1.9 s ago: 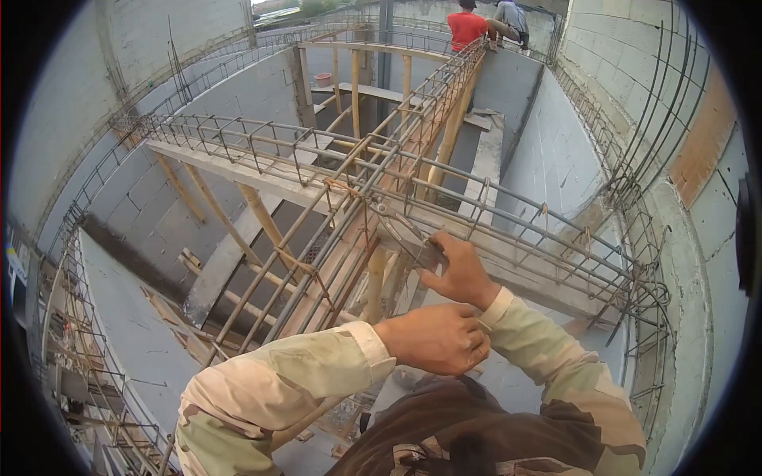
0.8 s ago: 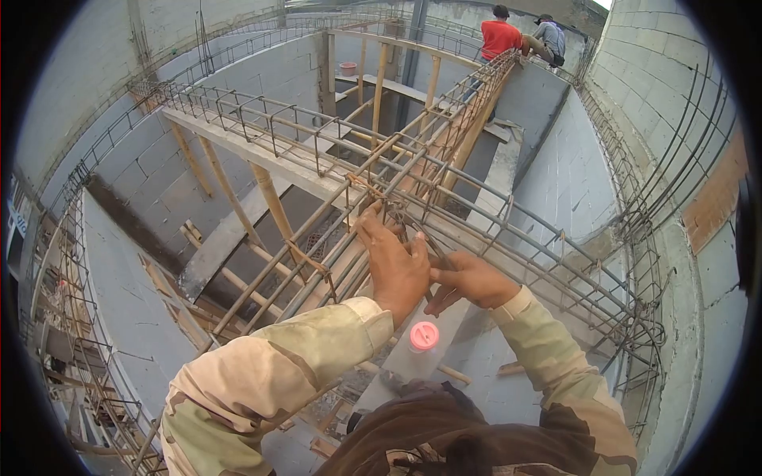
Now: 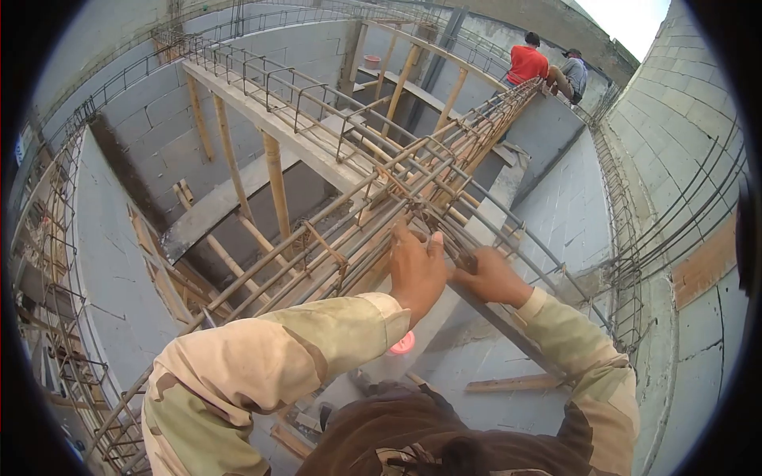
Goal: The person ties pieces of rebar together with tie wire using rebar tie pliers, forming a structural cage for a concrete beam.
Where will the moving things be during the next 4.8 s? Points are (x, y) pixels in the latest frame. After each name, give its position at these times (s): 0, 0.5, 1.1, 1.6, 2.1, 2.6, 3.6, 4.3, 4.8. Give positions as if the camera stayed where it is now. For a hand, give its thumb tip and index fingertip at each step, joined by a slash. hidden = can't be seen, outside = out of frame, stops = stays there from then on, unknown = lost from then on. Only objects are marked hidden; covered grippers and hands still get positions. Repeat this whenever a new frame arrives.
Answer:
steel rebar tie pliers: (452, 244) (484, 300) (600, 294) (591, 299) (591, 309) stops
thin tie wire: (421, 224) (476, 287) (496, 289) (498, 287) (487, 289) (481, 283) (480, 296) (497, 279) (492, 286)
left hand: (431, 234)/(412, 220) (491, 292)/(481, 289) (474, 275)/(476, 273) (504, 296)/(506, 295) (495, 276)/(497, 270) (494, 264)/(497, 261) (499, 268)/(488, 261) (500, 254)/(495, 251) (498, 262)/(492, 262)
right hand: (451, 273)/(466, 281) (469, 332)/(476, 345) (580, 320)/(596, 308) (574, 319)/(588, 316) (475, 306)/(490, 298) (486, 289)/(484, 275) (476, 317)/(460, 319) (493, 303)/(486, 311) (486, 310)/(474, 316)

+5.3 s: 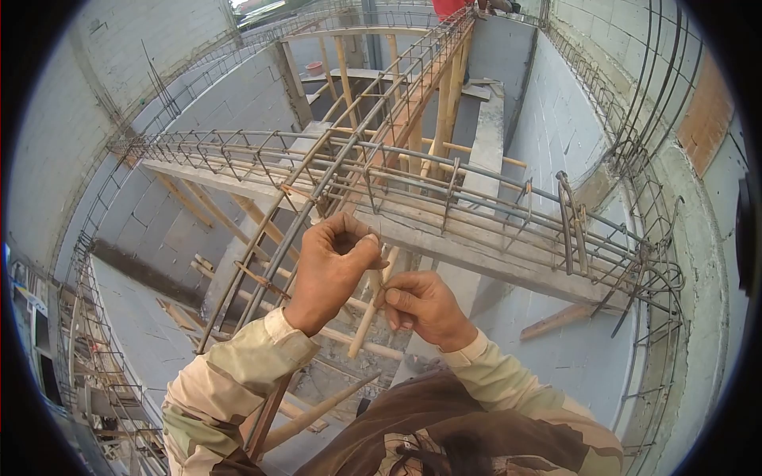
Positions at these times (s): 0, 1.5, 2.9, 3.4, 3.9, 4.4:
thin tie wire: (381, 274) (371, 274) (363, 151) (327, 148) (329, 153) (337, 147)
left hand: (375, 238)/(373, 245) (366, 232)/(377, 232) (313, 178)/(324, 179) (310, 165)/(313, 168) (318, 172)/(323, 174) (325, 154)/(320, 156)
right hand: (388, 293)/(379, 302) (385, 294)/(377, 289) (391, 120)/(380, 123) (350, 128)/(344, 133) (352, 137)/(348, 141) (348, 133)/(352, 131)

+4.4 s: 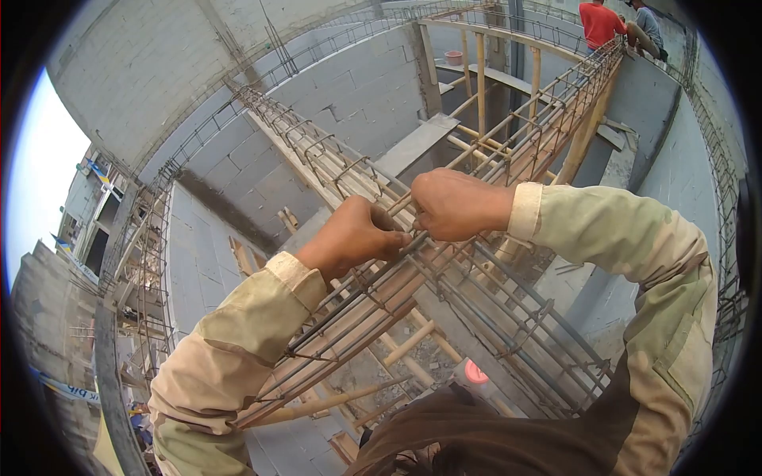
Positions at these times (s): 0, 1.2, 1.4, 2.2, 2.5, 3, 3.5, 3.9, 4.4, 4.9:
thin tie wire: (413, 232) (412, 206) (417, 212) (425, 220) (428, 228) (427, 230) (423, 236) (425, 229) (396, 230) (394, 220)
left hand: (395, 238)/(391, 233) (397, 201)/(399, 205) (406, 209)/(407, 209) (414, 260)/(424, 244) (420, 260)/(435, 245) (404, 258)/(407, 241) (421, 278)/(418, 269) (409, 249)/(420, 236) (408, 236)/(408, 214) (397, 213)/(396, 205)
right hand: (432, 220)/(440, 216) (430, 226)/(434, 227) (432, 216)/(442, 218) (443, 222)/(447, 221) (448, 223)/(447, 224) (446, 220)/(445, 223) (442, 219)/(441, 221) (440, 227)/(440, 230) (404, 259)/(415, 273) (410, 250)/(393, 246)

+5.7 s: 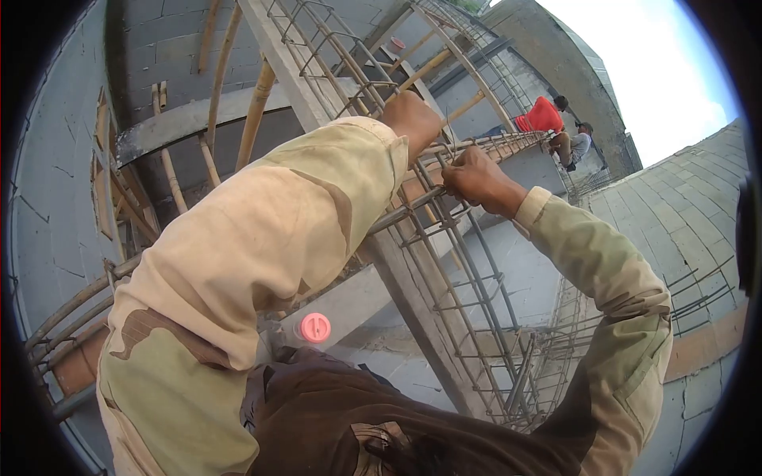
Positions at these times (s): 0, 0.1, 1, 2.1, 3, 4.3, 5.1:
steel rebar tie pliers: (522, 376) (522, 376) (537, 361) (501, 168) (497, 164) (495, 173) (495, 172)
thin tie wire: (441, 161) (437, 156) (421, 168) (451, 162) (448, 166) stops
left hand: (429, 107)/(423, 119) (422, 97)/(419, 113) (446, 119)/(438, 126) (445, 134)/(435, 140) stops
right hand: (449, 177)/(454, 185) (447, 177)/(449, 188) (538, 385)/(544, 369) (535, 164)/(521, 136) (516, 141)/(516, 133) (524, 183)/(533, 160) (515, 171)/(525, 160)

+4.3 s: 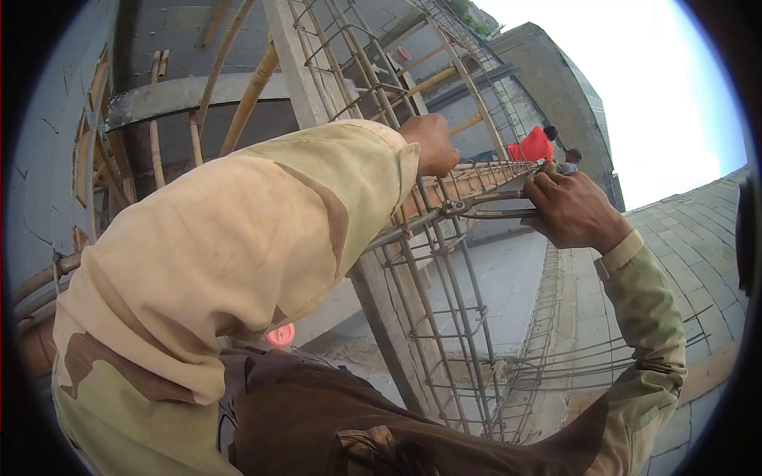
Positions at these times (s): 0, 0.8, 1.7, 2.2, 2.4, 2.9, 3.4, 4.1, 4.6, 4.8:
steel rebar tie pliers: (500, 205) (497, 202) (503, 207) (510, 211) (503, 207) (506, 218) (500, 199) (500, 208) (517, 208) (525, 236)
thin tie wire: (450, 190) (449, 192) (450, 210) (445, 210) (443, 212) (446, 211) (446, 209) (447, 209) (456, 204) (461, 222)
left hand: (449, 151)/(435, 160) (451, 155)/(437, 164) (534, 177)/(509, 195) (514, 103)/(491, 133) (509, 98)/(488, 122) (493, 81)/(478, 101) (484, 75)/(473, 100) (481, 78)/(475, 108) (490, 85)/(481, 116) (499, 95)/(493, 126)
right hand: (530, 220)/(542, 197) (519, 205)/(531, 195) (537, 214)/(541, 191) (530, 204)/(554, 216) (537, 229)/(541, 200) (528, 210)/(549, 215) (542, 204)/(536, 179) (532, 214)/(533, 197) (526, 205)/(549, 196) (546, 260)/(563, 257)

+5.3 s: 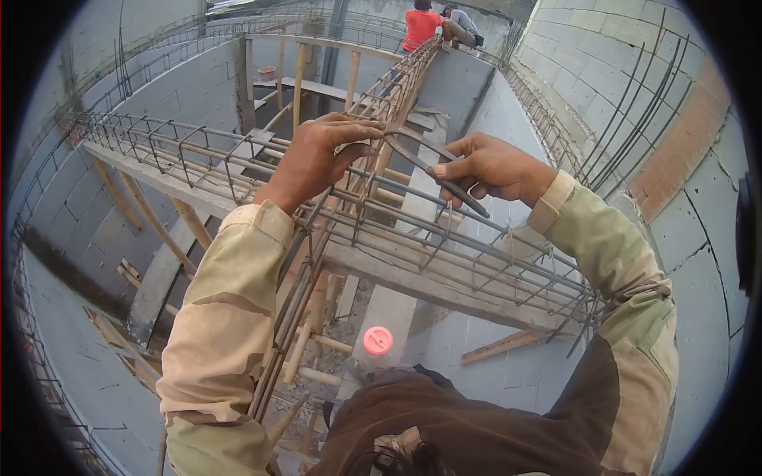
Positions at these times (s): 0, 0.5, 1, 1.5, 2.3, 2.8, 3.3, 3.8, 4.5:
steel rebar tie pliers: (431, 161) (471, 245) (501, 229) (504, 244) stops
thin tie wire: (381, 133) (284, 81) (260, 145) (254, 149) (265, 49) (265, 72) (264, 115) (282, 180) (293, 178)
left hand: (364, 146)/(383, 131) (300, 88)/(309, 92) (258, 137)/(254, 140) (253, 155)/(253, 158) (256, 49)/(265, 49) (260, 55)/(266, 74) (245, 126)/(238, 134) (271, 199)/(262, 200) (279, 203)/(269, 200)
right hand: (435, 171)/(437, 179) (472, 282)/(459, 257) (487, 262)/(512, 242) (516, 225)/(526, 193) (283, 60)/(285, 74) (276, 78)/(282, 86) (307, 80)/(314, 67) (349, 123)/(354, 113) (322, 158)/(323, 156)

